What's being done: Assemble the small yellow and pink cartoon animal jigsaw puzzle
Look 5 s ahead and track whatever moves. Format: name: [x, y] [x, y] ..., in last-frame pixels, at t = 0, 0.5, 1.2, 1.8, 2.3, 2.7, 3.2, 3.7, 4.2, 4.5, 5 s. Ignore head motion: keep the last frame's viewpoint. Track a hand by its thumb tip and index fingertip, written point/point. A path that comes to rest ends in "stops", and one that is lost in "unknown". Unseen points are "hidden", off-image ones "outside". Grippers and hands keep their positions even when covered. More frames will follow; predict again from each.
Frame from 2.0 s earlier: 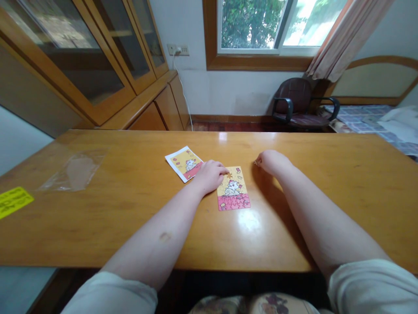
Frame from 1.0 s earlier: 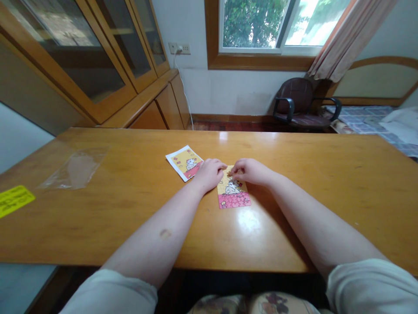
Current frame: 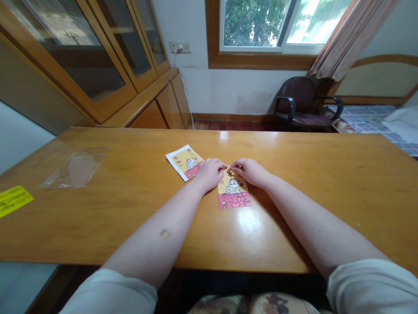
left hand: [222, 170]/[228, 169] [224, 172]/[228, 170] [224, 173]/[227, 170] [223, 172]/[228, 175] [224, 176]/[229, 178] [225, 178]/[226, 179] [234, 183]/[232, 172] [238, 188]/[230, 168] [243, 186]/[230, 163] [232, 189]/[220, 163] [229, 205]/[214, 176]
right hand: [233, 170]/[229, 171] [231, 172]/[228, 173] [230, 173]/[229, 172] [233, 174]/[235, 179] [234, 177]/[234, 180] [235, 177]/[233, 179] [235, 173]/[232, 173] [233, 170]/[234, 173] [234, 165]/[231, 159] [246, 185]/[249, 160] [244, 205]/[250, 172]

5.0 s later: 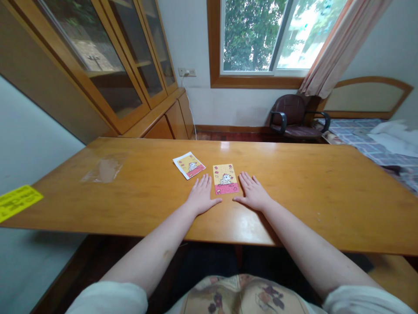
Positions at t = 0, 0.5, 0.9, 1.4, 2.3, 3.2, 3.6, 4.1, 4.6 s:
left hand: [222, 200]/[211, 177] [222, 200]/[212, 178] [221, 199]/[212, 178] [218, 162]/[221, 161] [224, 175]/[222, 164] [223, 165]/[223, 167] stops
right hand: [233, 199]/[240, 174] [233, 199]/[238, 176] [233, 200]/[238, 177] [235, 162]/[236, 161] [228, 169]/[229, 165] [228, 164]/[228, 164] stops

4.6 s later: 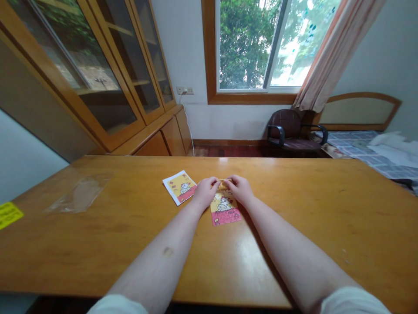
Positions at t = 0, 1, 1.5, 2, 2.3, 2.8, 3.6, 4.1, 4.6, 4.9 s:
left hand: [220, 183]/[220, 186] [220, 185]/[221, 184] [218, 183]/[219, 183] [216, 182]/[217, 182] [219, 185]/[219, 187] [220, 186]/[220, 184] [217, 186]/[218, 186] [217, 192]/[216, 188] [216, 186]/[218, 185] [214, 183]/[217, 179]
right hand: [225, 181]/[226, 185] [223, 184]/[225, 183] [224, 182]/[225, 181] [224, 181]/[226, 181] [225, 181]/[227, 182] [222, 185]/[223, 185] [223, 187]/[224, 189] [224, 185]/[222, 184] [218, 193]/[219, 187] [219, 190]/[220, 187]

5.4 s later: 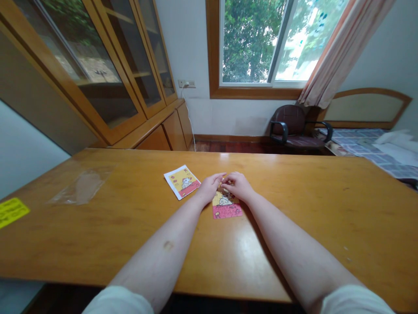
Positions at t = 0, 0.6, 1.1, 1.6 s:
left hand: [222, 178]/[226, 174] [217, 177]/[220, 175] [228, 197]/[221, 187] [225, 193]/[221, 182]
right hand: [222, 186]/[223, 185] [225, 182]/[226, 183] [232, 176]/[230, 177] [230, 177]/[230, 180]

